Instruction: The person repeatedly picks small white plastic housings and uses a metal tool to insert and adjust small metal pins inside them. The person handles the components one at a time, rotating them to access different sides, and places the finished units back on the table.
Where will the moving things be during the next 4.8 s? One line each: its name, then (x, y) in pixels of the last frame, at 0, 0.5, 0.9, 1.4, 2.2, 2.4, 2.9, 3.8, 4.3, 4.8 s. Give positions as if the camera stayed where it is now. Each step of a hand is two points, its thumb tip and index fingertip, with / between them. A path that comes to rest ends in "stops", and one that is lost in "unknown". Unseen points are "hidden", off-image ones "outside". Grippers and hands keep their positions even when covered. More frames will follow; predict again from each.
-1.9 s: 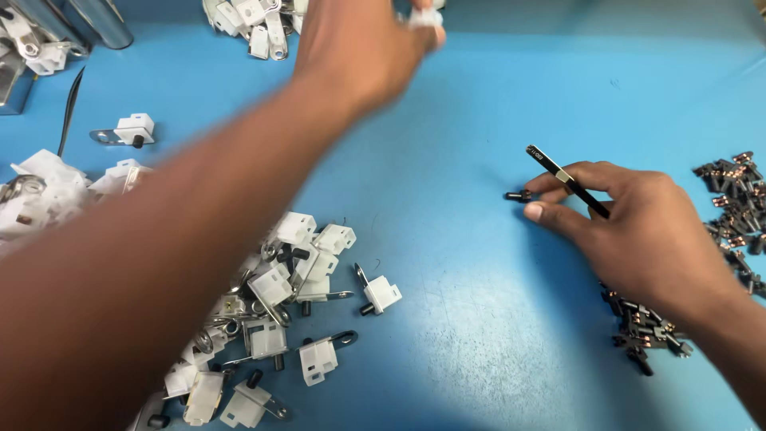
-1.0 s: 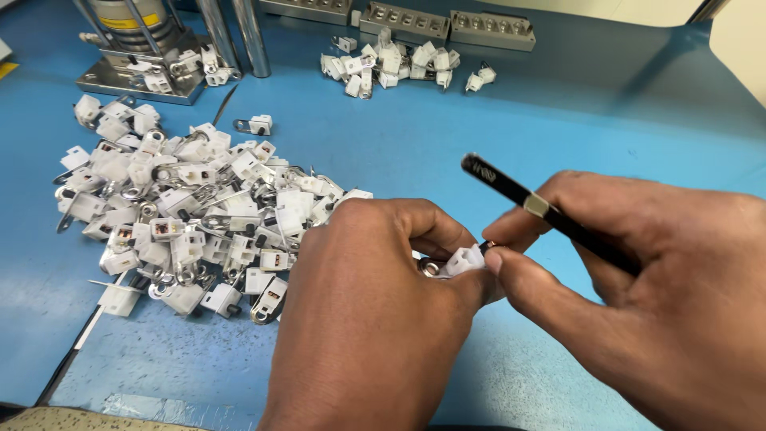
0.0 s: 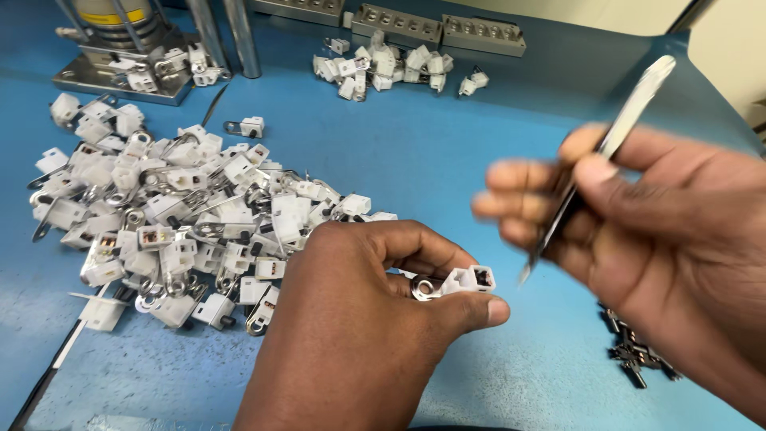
black metal tweezers: (595, 165) (570, 177) (729, 197) (583, 214) (618, 174) (658, 182) (560, 196) (558, 130) (517, 72) (518, 208)
white plastic housing with metal tab: (467, 86) (467, 86) (467, 86) (482, 92) (500, 100) (508, 175) (465, 189) (466, 221) (295, 185) hidden
white plastic housing with metal tab: (480, 79) (480, 79) (480, 79) (480, 79) (480, 79) (480, 79) (480, 79) (480, 79) (475, 81) (447, 229)
small black pin with copper contact: hidden hidden hidden hidden (553, 200) (571, 211) hidden hidden hidden hidden
left hand: (497, 318)/(463, 296) (503, 316)/(463, 301) (313, 248)/(310, 199) (475, 111)/(459, 89) (501, 122)/(484, 94) (520, 198)/(480, 175) (517, 193)/(466, 217) (525, 237)/(484, 246) (316, 201)/(298, 200) (463, 251)/(443, 220)
right hand: (573, 156)/(538, 167) (542, 214)/(532, 208) (686, 220)/(682, 212) (563, 239)/(568, 235) (581, 202)/(561, 203) (596, 198)/(574, 199) (503, 170)/(493, 168) (552, 79)/(518, 79) (485, 83)/(498, 86) (507, 234)/(491, 244)

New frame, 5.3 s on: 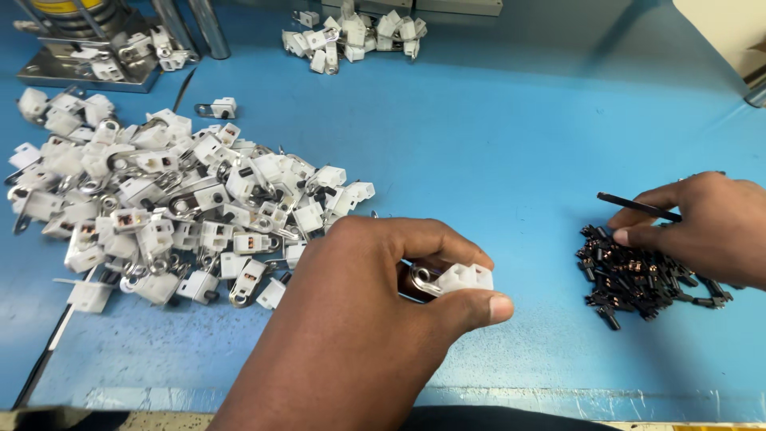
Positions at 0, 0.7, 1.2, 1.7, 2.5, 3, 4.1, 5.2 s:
black metal tweezers: (644, 208) (583, 144) (569, 94) (497, 98) (330, 35) (688, 191) (504, 220) (404, 56)
white plastic housing with metal tab: (462, 280) (430, 220) (424, 226) (418, 231) hidden hidden hidden hidden
white plastic housing with metal tab: hidden hidden hidden hidden (316, 56) (454, 262) (406, 214) (274, 161)
small black pin with copper contact: hidden (457, 189) (441, 216) hidden hidden hidden hidden hidden
left hand: (501, 307)/(478, 292) (482, 239)/(447, 233) (460, 254)/(432, 250) (447, 253)/(416, 254) (263, 164)/(241, 111) (477, 281)/(464, 270) (432, 221)/(421, 225) (299, 172)/(297, 172)
right hand: (624, 239)/(631, 232) (492, 193)/(495, 175) (568, 66)/(531, 66) (461, 95)/(442, 86) (312, 70)/(340, 69) (630, 227)/(638, 216) (467, 227)/(463, 203) (389, 66)/(382, 69)

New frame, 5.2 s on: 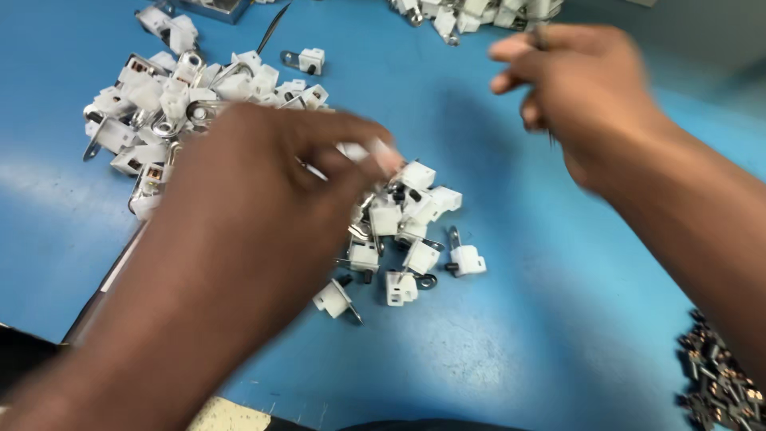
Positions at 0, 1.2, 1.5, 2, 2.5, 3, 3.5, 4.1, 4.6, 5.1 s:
black metal tweezers: (539, 43) outside outside (715, 293) outside outside outside (680, 236) outside outside
white plastic housing with metal tab: hidden (608, 359) (636, 356) (550, 302) (590, 311) (543, 305) (300, 95) hidden hidden hidden
white plastic housing with metal tab: hidden hidden hidden hidden hidden hidden hidden (531, 224) (644, 372) (587, 315)
small black pin with copper contact: hidden hidden outside (568, 298) (600, 306) hidden hidden hidden hidden hidden
left hand: (393, 176)/(386, 170) (652, 412)/(612, 393) (725, 417)/(663, 387) (600, 356)/(570, 331) (643, 376)/(578, 335) (574, 361)/(527, 358) (316, 121)/(287, 99) (551, 226)/(524, 264) (687, 424)/(640, 392) (645, 370)/(580, 345)
right hand: (517, 52)/(504, 54) outside outside/(761, 206) (622, 303)/(600, 268) outside (713, 211)/(668, 181) (451, 27)/outside (640, 265)/(645, 240) outside (722, 255)/(686, 234)

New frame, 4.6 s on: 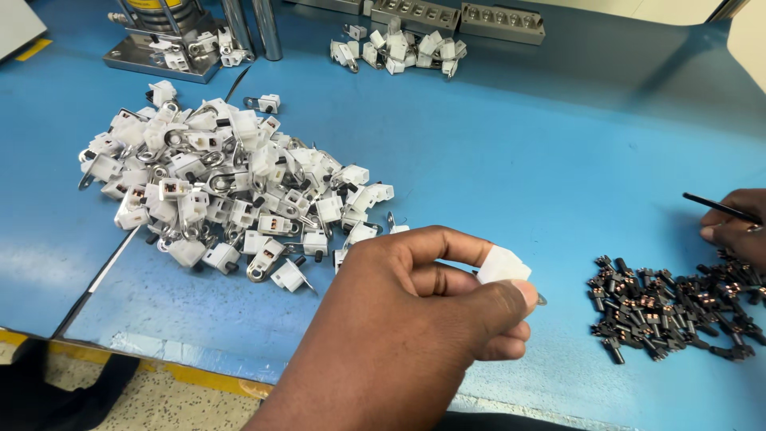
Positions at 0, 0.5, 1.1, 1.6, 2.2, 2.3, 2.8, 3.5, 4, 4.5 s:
black metal tweezers: (725, 210) (574, 120) (488, 190) (495, 83) (398, 54) (369, 49) (453, 99) (740, 173) (681, 171) (550, 120)
white plastic housing with metal tab: (504, 267) (442, 219) (390, 181) (420, 189) (269, 125) (226, 108) hidden hidden hidden hidden
white plastic housing with metal tab: hidden hidden hidden hidden hidden hidden (389, 102) (518, 270) (473, 234) (441, 205)
small black pin with copper contact: hidden (485, 181) (455, 182) (428, 183) hidden hidden hidden hidden hidden hidden
left hand: (524, 287)/(513, 290) (469, 237)/(451, 249) (407, 196)/(409, 207) (439, 206)/(434, 218) (300, 148)/(290, 147) (260, 116)/(243, 115) (363, 122)/(344, 103) (541, 295)/(526, 300) (495, 260)/(483, 262) (461, 214)/(460, 226)
right hand: (691, 229)/(701, 228) (528, 173)/(519, 170) (469, 186)/(469, 173) (513, 50)/(492, 58) (383, 79)/(390, 80) (360, 71)/(373, 60) (445, 131)/(441, 155) (667, 194)/(667, 188) (646, 188)/(644, 178) (479, 161)/(469, 154)

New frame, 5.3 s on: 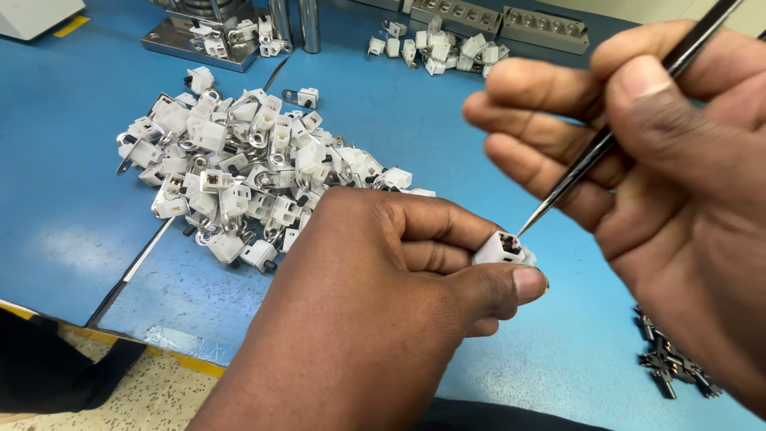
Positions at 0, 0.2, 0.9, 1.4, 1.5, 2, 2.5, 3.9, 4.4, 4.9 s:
black metal tweezers: (622, 117) (614, 115) (585, 110) (454, 45) (456, 51) (470, 88) (757, 255) (702, 135) (652, 123) (477, 50)
white plastic housing with metal tab: (503, 250) (490, 244) (481, 235) (300, 118) (272, 100) hidden hidden hidden hidden hidden
white plastic housing with metal tab: hidden hidden hidden hidden hidden (432, 119) (558, 290) (514, 230) (509, 232) (354, 129)
left hand: (527, 284)/(503, 284) (523, 277)/(499, 277) (499, 254)/(486, 257) (340, 140)/(333, 144) (300, 115)/(291, 115) (434, 151)/(400, 112) (590, 326)/(573, 315) (542, 258)/(523, 260) (554, 254)/(530, 257) (368, 154)/(369, 153)
right hand: (656, 88)/(606, 93) (570, 39)/(535, 41) (545, 112)/(523, 108) (433, 66)/(431, 63) (408, 60)/(411, 55) (451, 121)/(462, 139) (724, 286)/(731, 276) (691, 109)/(653, 103) (595, 64)/(565, 65) (455, 74)/(448, 65)

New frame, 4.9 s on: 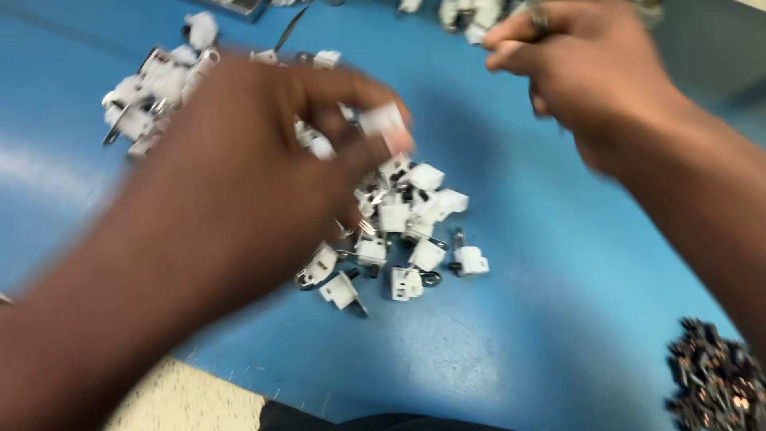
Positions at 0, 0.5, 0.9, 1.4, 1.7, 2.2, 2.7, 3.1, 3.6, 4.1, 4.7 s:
black metal tweezers: (539, 22) (675, 156) (764, 244) outside outside outside (635, 194) outside outside (612, 85) hidden
white plastic housing with metal tab: hidden (419, 19) (570, 311) (623, 359) (594, 303) (561, 273) (555, 268) (568, 261) (555, 229) (405, 131) hidden
small black pin with copper contact: hidden hidden hidden (751, 242) (649, 235) (605, 259) (604, 260) (602, 261) hidden hidden hidden
left hand: (396, 155)/(395, 148) (371, 80)/(328, 37) (612, 370)/(573, 325) (674, 424)/(612, 363) (638, 362)/(578, 325) (613, 330)/(544, 286) (613, 323)/(564, 287) (613, 318)/(556, 294) (610, 272)/(556, 253) (426, 163)/(414, 132) (419, 95)/(386, 30)
right hand: (507, 50)/(499, 37) (407, 30)/(418, 33) (702, 259)/(687, 273) (748, 243)/(762, 239) (721, 254)/(710, 239) (616, 272)/(631, 244) (641, 234)/(625, 241) outside outside/(753, 50) (606, 48)/(598, 50) (489, 46)/(504, 41)

